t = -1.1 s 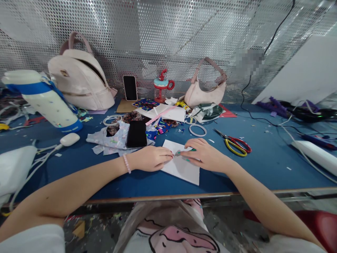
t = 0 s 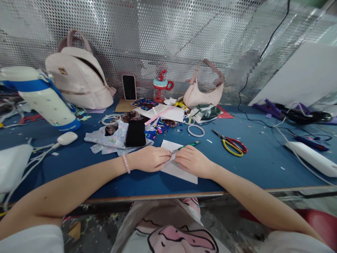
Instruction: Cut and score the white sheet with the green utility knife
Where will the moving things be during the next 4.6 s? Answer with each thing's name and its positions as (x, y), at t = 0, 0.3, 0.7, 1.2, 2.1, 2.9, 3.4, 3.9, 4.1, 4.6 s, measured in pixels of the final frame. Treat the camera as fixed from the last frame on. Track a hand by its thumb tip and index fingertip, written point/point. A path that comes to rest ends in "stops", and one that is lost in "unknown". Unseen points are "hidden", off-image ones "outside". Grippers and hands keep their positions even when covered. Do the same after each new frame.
white sheet: (179, 162) (179, 162) (179, 161) (178, 163) (177, 163) (177, 163) (175, 156) (167, 138) (173, 143) (179, 149)
green utility knife: (186, 147) (184, 146) (185, 145) (185, 142) (184, 141) (187, 138) (191, 135) (191, 136) (189, 140) (189, 144)
left hand: (166, 162)/(171, 160) (165, 162)/(171, 160) (166, 166)/(170, 163) (166, 165)/(172, 163) (146, 129)/(141, 115) (170, 163)/(174, 147) (170, 160)/(169, 134) (166, 139)/(163, 132) (171, 144)/(169, 137) (175, 153)/(175, 146)
right hand: (177, 161)/(175, 162) (187, 146)/(187, 150) (189, 145)/(185, 146) (190, 142)/(186, 142) (189, 143)/(185, 143) (192, 141)/(187, 140) (195, 138)/(190, 136) (198, 138)/(192, 136) (196, 143)/(188, 139) (196, 148)/(188, 144)

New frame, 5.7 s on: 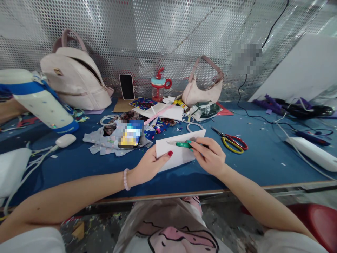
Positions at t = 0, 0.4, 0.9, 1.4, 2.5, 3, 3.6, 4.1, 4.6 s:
green utility knife: (187, 145) (187, 145) (187, 146) (188, 145) (180, 142) stops
right hand: (194, 148)/(186, 144) (194, 149)/(187, 144) (195, 149)/(188, 145) (194, 149)/(187, 144) (185, 141)/(179, 142) stops

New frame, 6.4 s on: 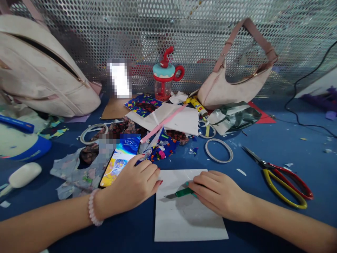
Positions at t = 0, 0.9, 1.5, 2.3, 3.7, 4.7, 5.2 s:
left hand: (161, 179)/(158, 175) (157, 174)/(162, 171) (159, 175)/(160, 175) (160, 174)/(163, 177) (161, 174)/(161, 176) (161, 172)/(160, 176) (159, 170)/(157, 176)

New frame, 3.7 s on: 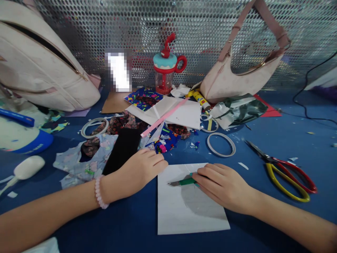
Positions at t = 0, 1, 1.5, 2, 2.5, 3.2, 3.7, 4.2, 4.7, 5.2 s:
green utility knife: (190, 181) (190, 181) (191, 181) (190, 181) (191, 181) (191, 181) (191, 181) (197, 174) (190, 185) (192, 181)
left hand: (161, 167)/(162, 170) (162, 166)/(161, 169) (160, 163)/(158, 169) (158, 170)/(161, 171) (158, 168)/(159, 171) (156, 161)/(156, 163) (155, 169)/(158, 170) (165, 186)/(170, 165) (169, 187)/(170, 189) (163, 177)/(164, 184)
right hand: (199, 180)/(193, 179) (200, 181)/(192, 179) (199, 180)/(193, 179) (200, 181)/(193, 179) (200, 182)/(193, 179) (200, 181)/(193, 178) (200, 181)/(193, 179) (206, 174)/(198, 173) (205, 186)/(196, 186) (206, 181)/(198, 182)

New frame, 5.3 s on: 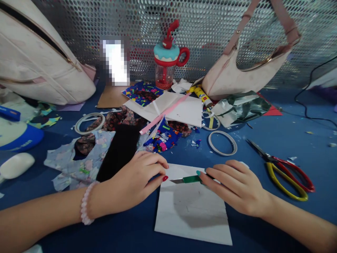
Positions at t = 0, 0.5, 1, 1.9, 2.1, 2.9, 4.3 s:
green utility knife: (195, 179) (187, 156) (182, 154) (184, 157) (183, 157) (183, 157) (184, 161)
left hand: (162, 173)/(162, 180) (168, 224)/(180, 199) (165, 207)/(182, 202) (167, 197)/(172, 189) (168, 197)/(172, 190) (165, 197)/(173, 189) (164, 196)/(173, 189)
right hand: (209, 178)/(201, 178) (188, 152)/(190, 153) (183, 151)/(189, 155) (181, 157)/(190, 155) (180, 157)/(190, 156) (181, 158)/(190, 156) (182, 158)/(191, 159)

